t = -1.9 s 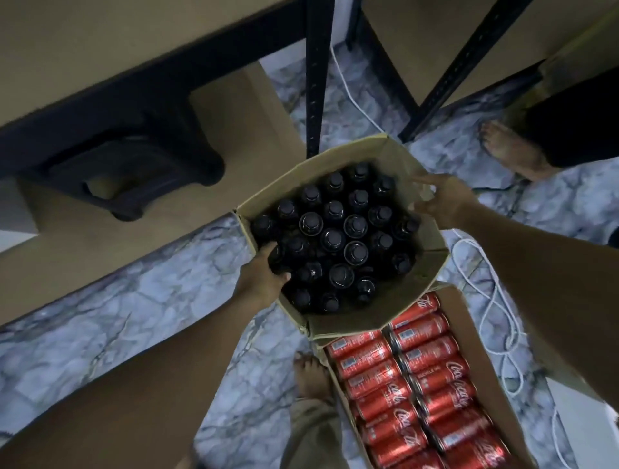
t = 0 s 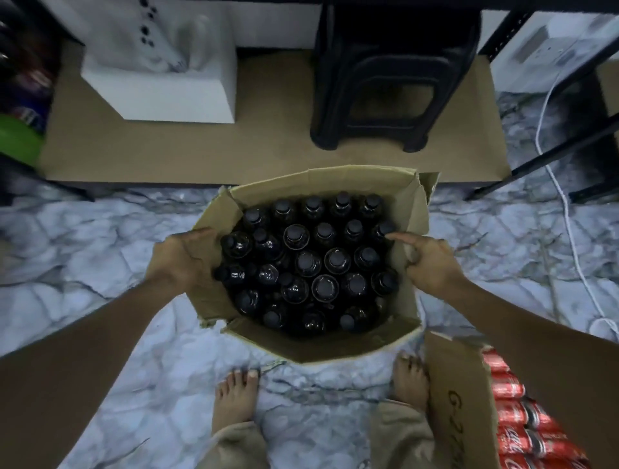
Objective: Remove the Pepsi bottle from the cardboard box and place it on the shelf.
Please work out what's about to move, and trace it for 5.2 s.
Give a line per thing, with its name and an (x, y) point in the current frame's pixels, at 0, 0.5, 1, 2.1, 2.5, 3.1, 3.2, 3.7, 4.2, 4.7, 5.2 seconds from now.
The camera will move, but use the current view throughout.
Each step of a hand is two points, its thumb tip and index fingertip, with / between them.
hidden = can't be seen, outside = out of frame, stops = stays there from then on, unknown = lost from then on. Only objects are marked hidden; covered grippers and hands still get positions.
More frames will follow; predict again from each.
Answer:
open cardboard box of Pepsi bottles: (309, 263) (226, 244) (233, 249) (229, 222) stops
Pepsi bottle with black cap: hidden hidden hidden (301, 247) (283, 232) hidden hidden hidden hidden hidden hidden
right hand: (417, 265)/(388, 234) (327, 239)/(301, 217) (316, 260)/(323, 227) (298, 252)/(291, 241) (268, 227)/(264, 210) unknown

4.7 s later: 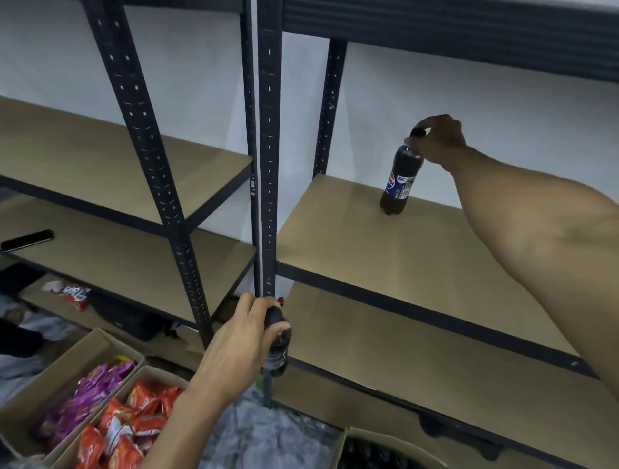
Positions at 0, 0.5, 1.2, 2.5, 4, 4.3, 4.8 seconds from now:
Pepsi bottle with black cap: (277, 342) (291, 315) (353, 183) (356, 170) stops
left hand: (287, 321)/(278, 304) (305, 278)/(295, 269) (387, 119)/(361, 136) (385, 270)/(372, 253) outside outside outside
right hand: (406, 140)/(410, 136) (410, 181)/(438, 160) (424, 274)/(432, 260) (425, 277)/(434, 262) outside outside outside

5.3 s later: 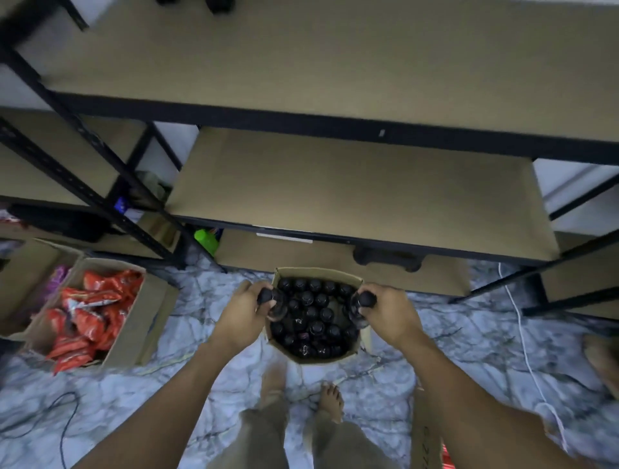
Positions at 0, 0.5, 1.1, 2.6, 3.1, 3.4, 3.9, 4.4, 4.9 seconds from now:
Pepsi bottle with black cap: (360, 308) (359, 314) (275, 101) outside stops
Pepsi bottle with black cap: (274, 304) (250, 314) (184, 280) (121, 146) outside outside outside outside outside
left hand: (268, 301)/(270, 290) (244, 310)/(242, 293) (155, 263)/(154, 253) (68, 84)/(70, 72) outside outside outside (169, 77)/(176, 74) (199, 153)/(183, 135)
right hand: (361, 310)/(357, 299) (357, 306)/(357, 283) outside (216, 72)/(241, 61) (215, 74)/(238, 58) (211, 69)/(240, 53) (209, 68)/(241, 51) (216, 75)/(242, 60) (284, 164)/(288, 131)

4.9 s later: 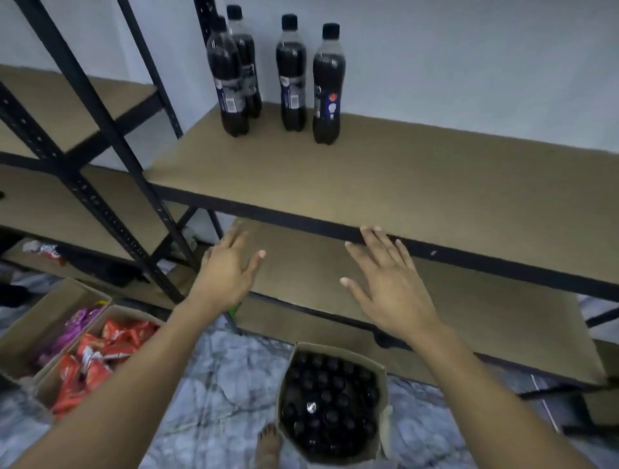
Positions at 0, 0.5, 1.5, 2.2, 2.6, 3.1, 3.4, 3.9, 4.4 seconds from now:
Pepsi bottle with black cap: hidden hidden (359, 393) (369, 391) (422, 371) (487, 302) (406, 143) (363, 78) (364, 76)
Pepsi bottle with black cap: hidden hidden (294, 406) (303, 397) (340, 384) (317, 367) (256, 325) (206, 280) (199, 263)
left hand: (264, 250)/(249, 227) (300, 414)/(301, 403) (291, 412)/(296, 402) (306, 402)/(302, 394) (345, 378)/(331, 364) (316, 324)/(302, 314) (258, 285)/(249, 273) (209, 250)/(200, 240) (199, 231)/(195, 225)
right hand: (345, 274)/(349, 240) (368, 405)/(370, 378) (364, 405)/(363, 395) (370, 402)/(372, 389) (415, 370)/(416, 354) (493, 234)/(507, 213) (424, 66)/(427, 56) (364, 27)/(374, 25) (364, 40)/(384, 24)

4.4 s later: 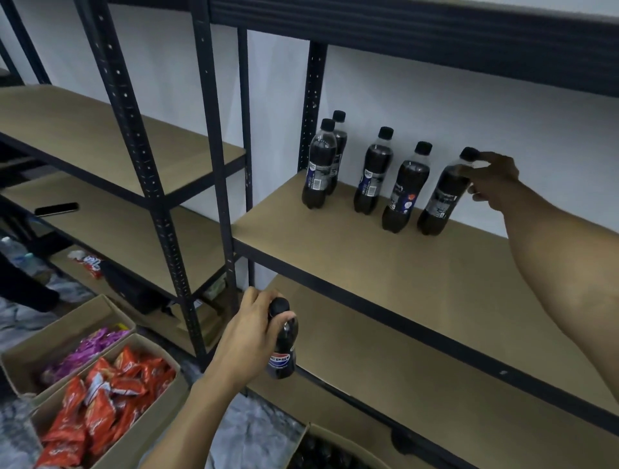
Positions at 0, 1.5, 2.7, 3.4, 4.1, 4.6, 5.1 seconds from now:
Pepsi bottle with black cap: (281, 339) (361, 182) hidden hidden hidden hidden hidden
left hand: (290, 309)/(282, 299) (382, 147)/(360, 146) outside/(341, 458) unknown
right hand: (452, 168)/(469, 157) (435, 293)/(446, 278) outside/(419, 459) outside outside outside outside

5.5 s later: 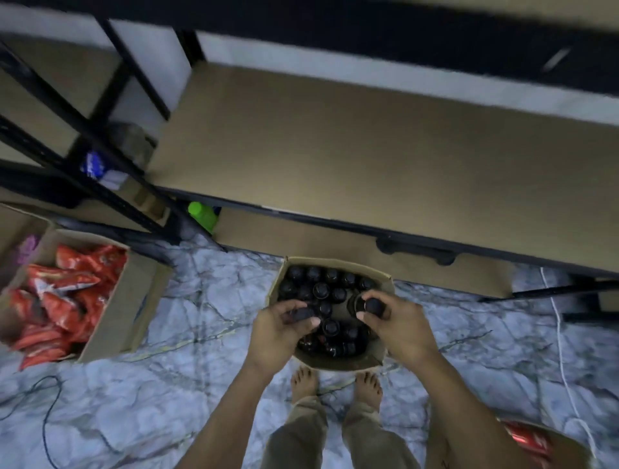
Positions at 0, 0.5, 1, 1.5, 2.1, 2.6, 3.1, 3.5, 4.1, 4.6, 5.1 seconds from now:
Pepsi bottle with black cap: (365, 307) (462, 267) outside outside outside outside outside outside outside outside hidden
Pepsi bottle with black cap: (305, 317) (304, 248) (304, 195) (309, 168) (309, 149) outside outside outside outside outside hidden
left hand: (312, 325)/(305, 313) (298, 260)/(292, 253) (343, 109)/(339, 72) (438, 13)/outside outside unknown
right hand: (360, 313)/(362, 301) (552, 276)/(576, 269) unknown

